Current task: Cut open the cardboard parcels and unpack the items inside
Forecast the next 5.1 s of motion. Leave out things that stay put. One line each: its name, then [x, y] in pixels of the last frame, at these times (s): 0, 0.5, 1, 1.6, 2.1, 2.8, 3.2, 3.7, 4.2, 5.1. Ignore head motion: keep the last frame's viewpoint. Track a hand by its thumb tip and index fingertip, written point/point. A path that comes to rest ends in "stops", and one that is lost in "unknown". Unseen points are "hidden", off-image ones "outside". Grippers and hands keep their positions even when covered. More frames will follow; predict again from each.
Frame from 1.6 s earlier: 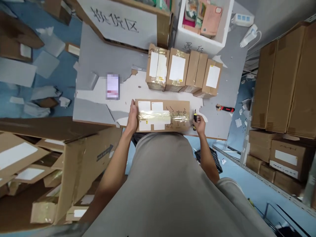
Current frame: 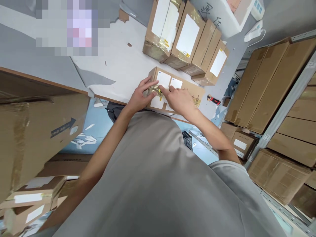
long taped cardboard parcel: [176, 92] [174, 93] [164, 92] [156, 90] [145, 82] [180, 92] [182, 95] [185, 93] [185, 92] [183, 94]
yellow and black utility knife: hidden hidden [197, 106] [198, 106] [190, 105] [215, 99] [213, 99] [189, 108] [177, 106] [175, 115]
left hand: [157, 94]/[158, 82] [157, 94]/[156, 81] [151, 87]/[148, 79] [144, 87]/[139, 77] [125, 77]/[115, 68] [161, 95]/[156, 91] [174, 83]/[170, 72] [174, 80]/[171, 75] [173, 82]/[169, 77] [177, 85]/[172, 75]
right hand: [165, 95]/[159, 84] [180, 100]/[181, 100] [197, 106]/[191, 102] [198, 107]/[193, 103] [188, 102]/[183, 100] [213, 98]/[213, 92] [207, 96]/[213, 87] [188, 110]/[190, 95] [169, 108]/[176, 93] [173, 128]/[172, 112]

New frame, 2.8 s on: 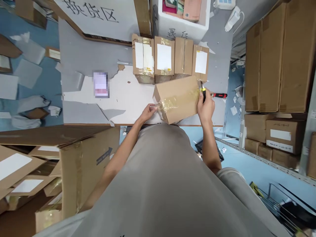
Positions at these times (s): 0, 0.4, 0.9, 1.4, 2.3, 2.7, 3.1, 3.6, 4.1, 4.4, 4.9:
long taped cardboard parcel: [178, 99] [177, 101] [175, 99] [176, 98] [176, 100] [175, 102] [142, 103] [143, 100] [140, 100] [140, 101] [142, 101]
yellow and black utility knife: [203, 93] [202, 93] [175, 109] [165, 111] [164, 119] [206, 103] [174, 108] [176, 108] [171, 102] [170, 99] [174, 107]
left hand: [159, 107]/[156, 106] [160, 93]/[156, 87] [159, 92]/[157, 89] [160, 93]/[158, 91] [161, 95]/[157, 88] [157, 93]/[154, 88] [125, 91]/[113, 79] [166, 99]/[168, 92] [167, 98]/[167, 93] [167, 98]/[168, 94] [170, 99]/[169, 96]
right hand: [202, 93]/[202, 87] [196, 93]/[200, 83] [174, 112]/[175, 98] [158, 115]/[163, 101] [168, 132]/[166, 118] [205, 104]/[209, 96] [170, 111]/[175, 101] [173, 112]/[176, 99] [171, 104]/[172, 95] [169, 103]/[172, 93] [175, 116]/[175, 105]

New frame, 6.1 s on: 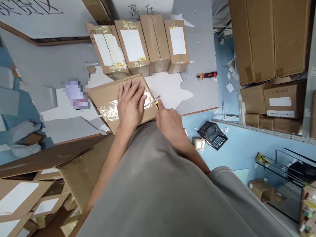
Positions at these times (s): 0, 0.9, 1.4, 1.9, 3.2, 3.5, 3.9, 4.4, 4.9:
long taped cardboard parcel: [122, 103] [124, 101] [110, 107] [121, 105] [155, 99] [155, 99] [156, 99] [154, 100] [136, 106]
yellow and black utility knife: [157, 105] [158, 100] [165, 98] [170, 100] [140, 106] [140, 106] [139, 106] [181, 91] [169, 97]
left hand: [148, 96]/[147, 85] [148, 94]/[147, 85] [118, 103]/[117, 89] [106, 115]/[96, 93] [138, 111]/[136, 101] [138, 110]/[136, 101] [138, 109]/[135, 101] [138, 108]/[133, 101] [111, 111]/[108, 106]
right hand: [159, 113]/[159, 99] [160, 108]/[160, 97] [160, 91]/[160, 95] [166, 93]/[164, 95] [146, 105]/[142, 105] [145, 105]/[141, 104] [143, 105]/[142, 106] [187, 92]/[182, 92] [172, 98]/[167, 100]

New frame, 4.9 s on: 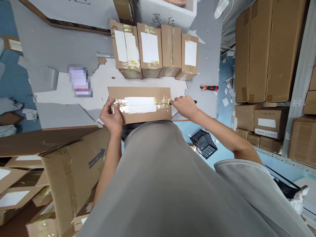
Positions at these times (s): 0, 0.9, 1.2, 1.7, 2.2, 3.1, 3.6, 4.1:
long taped cardboard parcel: [141, 105] [134, 105] [138, 106] [156, 100] [154, 98] [152, 97] [150, 96] [155, 98]
yellow and black utility knife: [174, 102] [170, 108] [175, 104] [180, 94] [180, 100] [139, 108] [138, 109] [142, 120]
left hand: [116, 105]/[114, 100] [108, 104]/[104, 102] [107, 104]/[103, 102] [137, 98]/[135, 95] [141, 93]/[137, 84] [138, 88]/[138, 84] [138, 91]/[136, 83] [139, 92]/[137, 83]
right hand: [177, 103]/[172, 104] [170, 106]/[167, 106] [174, 104]/[170, 103] [178, 96]/[179, 88] [151, 115]/[155, 102] [136, 119]/[144, 106] [138, 114]/[144, 105] [144, 128]/[148, 116]

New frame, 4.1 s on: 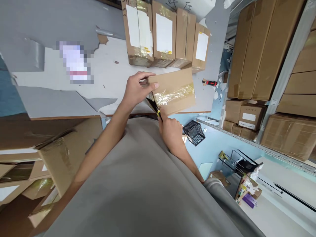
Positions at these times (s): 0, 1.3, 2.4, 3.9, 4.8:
long taped cardboard parcel: [172, 92] [167, 89] [167, 88] [165, 91] [165, 90]
yellow and black utility knife: [158, 113] [191, 91] [192, 90] [190, 92] [187, 100]
left hand: [157, 84]/[154, 75] [168, 79]/[147, 71] [167, 80]/[146, 71] [160, 80]/[148, 71] [160, 77]/[148, 66]
right hand: [161, 120]/[162, 109] [193, 94]/[188, 86] [195, 95]/[189, 88] [192, 102]/[188, 92] [189, 103]/[186, 94]

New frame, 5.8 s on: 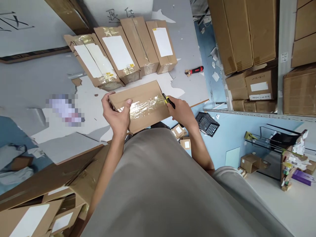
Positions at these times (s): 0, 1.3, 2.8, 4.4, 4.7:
long taped cardboard parcel: [141, 106] [141, 103] [139, 104] [132, 105] [135, 107]
yellow and black utility knife: [169, 101] [168, 107] [168, 108] hidden hidden
left hand: [132, 99]/[115, 93] [165, 101]/[160, 88] [164, 102]/[163, 88] [98, 118]/[103, 117] unknown
right hand: [169, 102]/[167, 103] [170, 111]/[167, 100] [167, 115]/[170, 104] [158, 98]/[158, 95] [156, 100]/[156, 94]

